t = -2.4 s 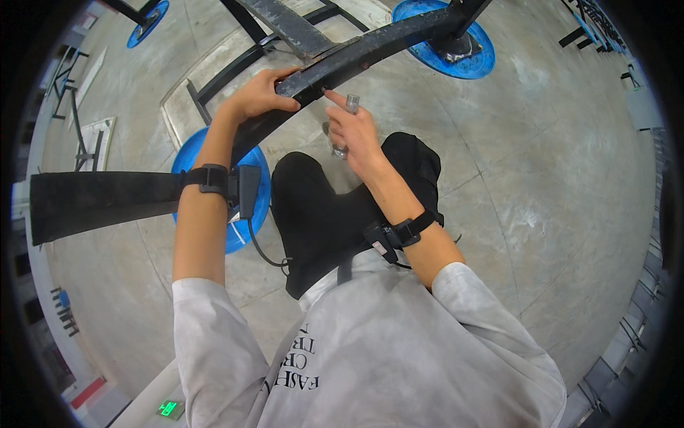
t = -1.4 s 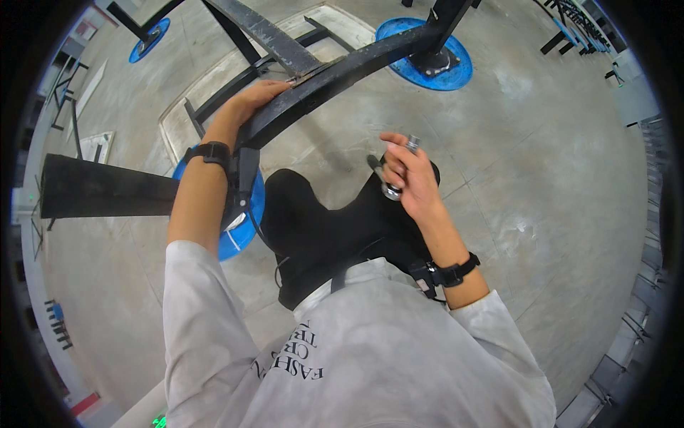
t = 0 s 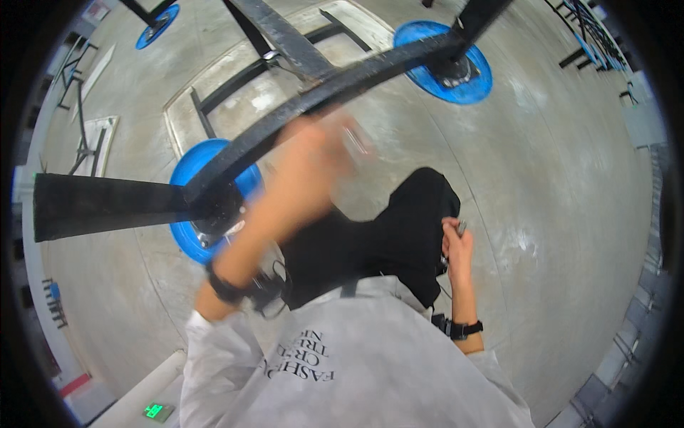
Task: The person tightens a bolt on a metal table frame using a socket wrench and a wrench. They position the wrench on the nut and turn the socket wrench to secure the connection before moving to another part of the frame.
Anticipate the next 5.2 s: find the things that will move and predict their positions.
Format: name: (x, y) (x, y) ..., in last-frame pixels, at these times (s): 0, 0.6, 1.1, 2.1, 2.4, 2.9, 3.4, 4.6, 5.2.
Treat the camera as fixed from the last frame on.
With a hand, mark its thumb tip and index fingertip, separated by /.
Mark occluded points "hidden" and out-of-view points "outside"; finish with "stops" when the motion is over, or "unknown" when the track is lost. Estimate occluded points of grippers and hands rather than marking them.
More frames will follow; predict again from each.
chrome socket wrench with black grip: (453, 244) (450, 263) (448, 272) (459, 295) (452, 268) (485, 248) (493, 228) (419, 48) (422, 75)
silver combination wrench: hidden hidden (331, 182) hidden hidden (342, 157) (268, 99) (277, 85) (274, 64)
left hand: (365, 152)/(355, 143) (320, 129)/(313, 127) (350, 171)/(340, 162) (299, 131)/(295, 132) (366, 154)/(355, 149) (364, 155)/(371, 142) (294, 79)/(300, 67) (299, 80)/(311, 71) (291, 60)/(304, 51)
right hand: (448, 226)/(444, 226) (435, 260)/(434, 265) (433, 269)/(431, 274) (441, 294)/(438, 297) (437, 266)/(435, 273) (492, 220)/(483, 210) (493, 217)/(496, 192) (401, 31)/(390, 18) (415, 95)/(394, 66)

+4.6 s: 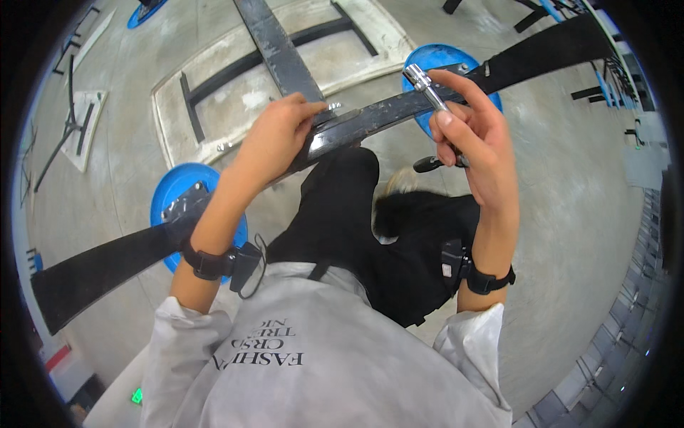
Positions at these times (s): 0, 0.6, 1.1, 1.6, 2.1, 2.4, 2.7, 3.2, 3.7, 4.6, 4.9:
chrome socket wrench with black grip: (451, 139) (443, 163) (436, 150) (402, 132) (399, 123) (431, 120) (433, 129) (431, 126) (429, 128) (430, 139) (445, 169)
silver combination wrench: (283, 123) (283, 101) (305, 104) (339, 111) (381, 127) (327, 42) (373, 75) (375, 79) (387, 83) (395, 90) (396, 98)
left hand: (309, 121)/(324, 110) (303, 98)/(320, 87) (351, 32)/(355, 22) (369, 103)/(377, 85) (366, 146)/(373, 132) (335, 50)/(349, 48) (372, 83)/(379, 86) (374, 91)/(377, 95) (393, 93)/(382, 99) (400, 113)/(386, 107) (396, 133)/(390, 105)
right hand: (439, 117)/(429, 83) (429, 184)/(416, 138) (423, 163)/(416, 122) (411, 98)/(374, 108) (387, 115)/(383, 113) (425, 102)/(415, 94) (427, 118)/(415, 110) (427, 127)/(418, 120) (421, 130)/(413, 122) (420, 141)/(418, 117) (438, 164)/(449, 135)

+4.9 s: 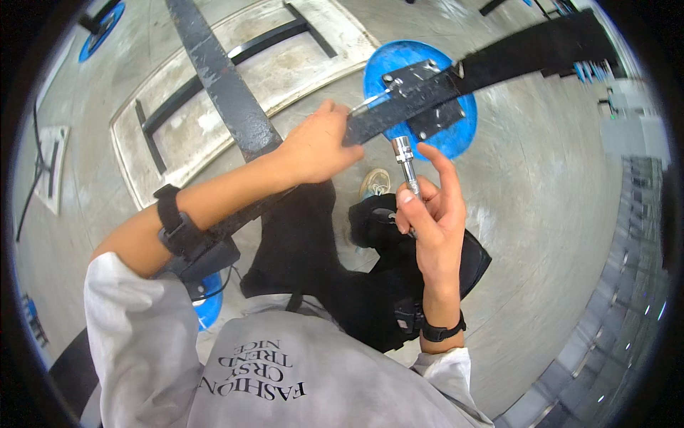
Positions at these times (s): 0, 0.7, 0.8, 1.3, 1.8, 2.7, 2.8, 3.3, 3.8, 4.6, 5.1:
chrome socket wrench with black grip: (413, 198) (345, 217) (334, 225) (328, 228) (330, 221) (329, 231) (325, 232) (329, 222) (333, 212) (341, 238) (320, 221)
silver combination wrench: (351, 111) (345, 95) (343, 95) (343, 95) (344, 93) (341, 95) (341, 95) (340, 97) (341, 94) stops
left hand: (355, 153)/(345, 119) (347, 136)/(331, 105) (344, 135)/(329, 104) (344, 135)/(328, 105) (347, 135)/(332, 105) (347, 137)/(328, 107) (347, 136)/(328, 105) (346, 135)/(333, 106) (341, 133)/(327, 103) (345, 135)/(331, 96) (347, 132)/(333, 93)
right hand: (403, 195)/(414, 156) (338, 213)/(337, 193) (330, 211)/(327, 191) (332, 187)/(327, 187) (337, 185)/(328, 178) (336, 190)/(326, 187) (335, 190)/(323, 182) (335, 191)/(329, 184) (320, 211)/(327, 186) (357, 199)/(344, 186) (338, 185)/(329, 185)

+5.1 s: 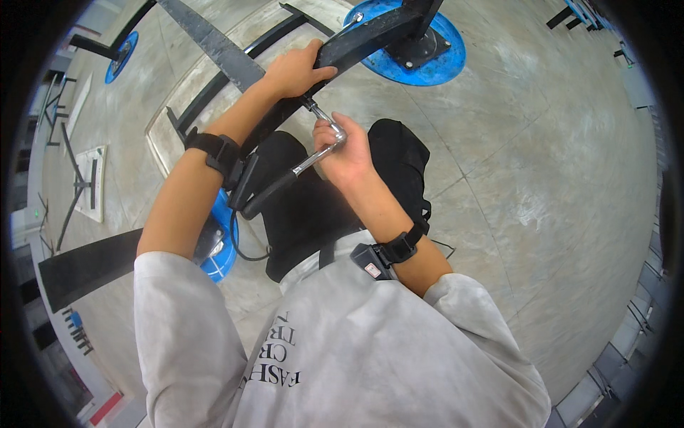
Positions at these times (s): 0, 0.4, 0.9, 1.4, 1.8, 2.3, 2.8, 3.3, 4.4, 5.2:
chrome socket wrench with black grip: (325, 152) (341, 134) (355, 165) (337, 157) (343, 155) (337, 146) (309, 165) (346, 142) (307, 148) (309, 153)
left hand: (335, 73)/(319, 48) (337, 72)/(322, 49) (337, 73)/(323, 49) (338, 72)/(319, 52) (344, 76)/(322, 55) (336, 74)/(317, 47) (333, 73)/(311, 44) (331, 73)/(309, 47) stops
right hand: (334, 115)/(327, 118) (327, 130)/(326, 113) (356, 129)/(351, 121) (335, 119)/(327, 113) (341, 118)/(331, 112) (332, 140)/(329, 125) (322, 125)/(318, 119) (317, 138)/(313, 123) (323, 112)/(321, 119) (324, 115)/(321, 118)

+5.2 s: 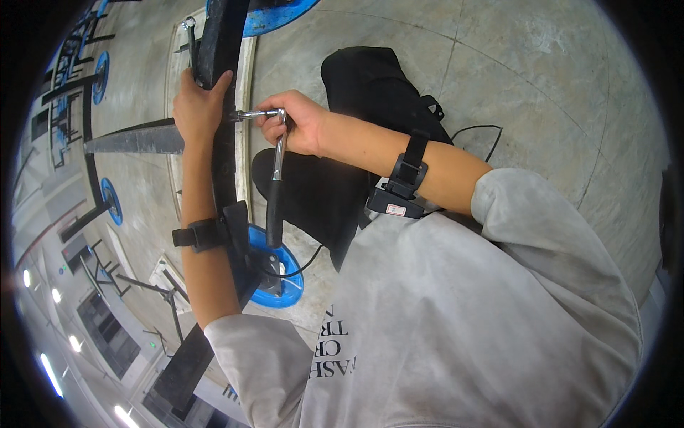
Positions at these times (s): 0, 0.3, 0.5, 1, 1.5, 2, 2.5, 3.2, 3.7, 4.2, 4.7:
chrome socket wrench with black grip: (281, 144) (279, 150) (285, 148) (284, 110) (283, 151) (281, 145) (275, 150) (300, 139) (277, 145) (274, 111) (287, 147)
right hand: (263, 107)/(264, 110) (251, 114)/(255, 114) (257, 116)/(259, 116) (278, 120)/(272, 105) (258, 112)/(260, 118) (261, 106)/(262, 111) (257, 114)/(257, 119) (271, 116)/(262, 113) (261, 108)/(255, 111) (272, 120)/(252, 113) (263, 119)/(260, 115)

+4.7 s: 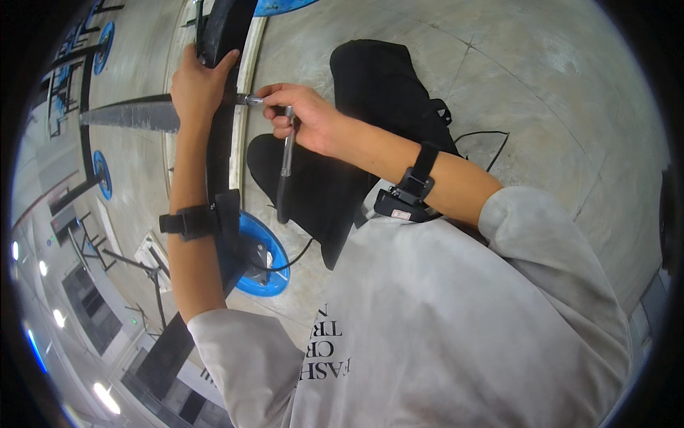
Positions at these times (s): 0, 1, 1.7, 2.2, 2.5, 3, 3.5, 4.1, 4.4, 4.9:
chrome socket wrench with black grip: (290, 134) (308, 118) (272, 108) (434, 67) (460, 95) (479, 115) (477, 116) (462, 116) stops
silver combination wrench: (199, 39) (198, 36) (199, 38) (201, 43) (198, 46) (206, 35) (203, 33) (213, 32) (210, 32) outside
left hand: (239, 52)/(202, 52) (236, 49)/(196, 47) (238, 52)/(199, 50) (241, 57)/(203, 57) (235, 60)/(199, 54) (244, 48)/(207, 43) (243, 50)/(207, 48) (248, 54)/(216, 44) (248, 54)/(216, 47) (253, 51)/(196, 27)
right hand: (267, 102)/(264, 98) (273, 100)/(263, 92) (258, 112)/(243, 98) (422, 70)/(420, 53) (455, 99)/(453, 87) (461, 114)/(457, 97) (459, 113)/(457, 96) outside (219, 9)/(216, 8) outside

